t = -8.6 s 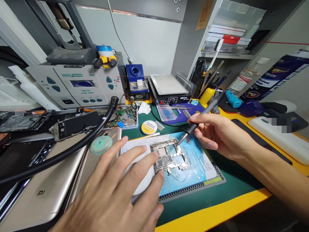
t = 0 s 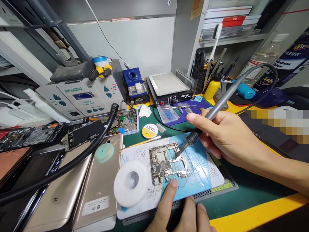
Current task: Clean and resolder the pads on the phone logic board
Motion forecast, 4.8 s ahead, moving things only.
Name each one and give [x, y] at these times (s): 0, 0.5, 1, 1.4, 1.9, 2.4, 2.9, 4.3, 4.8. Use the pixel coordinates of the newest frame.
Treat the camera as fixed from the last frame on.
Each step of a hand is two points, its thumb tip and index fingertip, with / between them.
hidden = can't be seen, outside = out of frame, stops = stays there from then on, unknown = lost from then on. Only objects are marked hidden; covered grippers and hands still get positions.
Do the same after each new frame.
grey soldering iron: [212, 113] [212, 114] [213, 108] [205, 113] [207, 115] stops
right hand: [185, 118]/[206, 135] [185, 118]/[206, 135] [189, 111]/[202, 125] [188, 119]/[187, 122] [196, 126]/[191, 123] [195, 124]/[190, 122] [196, 123]/[191, 122] [190, 121]/[195, 125] [192, 122]/[195, 125]

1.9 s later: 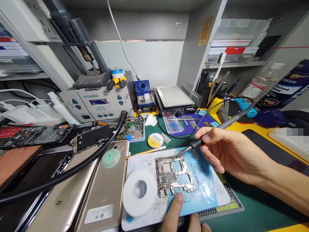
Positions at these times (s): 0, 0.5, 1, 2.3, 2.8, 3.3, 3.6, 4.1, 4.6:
left hand: [200, 223]/[197, 201] [205, 216]/[201, 196] [189, 227]/[193, 204] unknown
right hand: [203, 140]/[198, 137] [202, 138]/[197, 136] [202, 138]/[198, 136] [197, 135]/[202, 139] stops

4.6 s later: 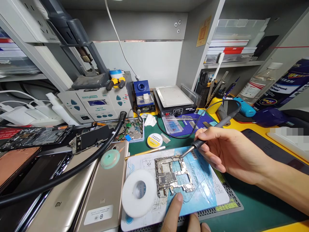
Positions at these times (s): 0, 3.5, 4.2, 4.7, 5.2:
grey soldering iron: [211, 132] [213, 130] [216, 129] [232, 140] [242, 124]
left hand: [190, 224]/[189, 202] outside/[187, 229] outside/[173, 205] unknown
right hand: [197, 136]/[201, 141] [192, 137]/[206, 143] [195, 141]/[212, 145] [198, 144]/[215, 153] [208, 126]/[224, 138]

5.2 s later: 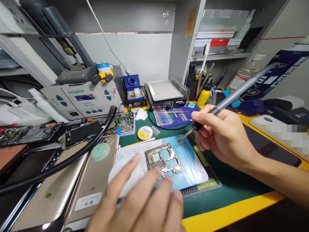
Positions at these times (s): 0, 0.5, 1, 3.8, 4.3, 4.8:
grey soldering iron: [217, 110] [224, 106] [219, 106] [202, 155] [199, 155] [200, 157]
left hand: [173, 207]/[174, 184] [181, 201]/[180, 172] [177, 193]/[170, 176] unknown
right hand: [189, 114]/[203, 125] [193, 111]/[209, 123] [191, 111]/[208, 123] [189, 156]/[188, 155] [185, 153]/[184, 155] [187, 155]/[186, 159]

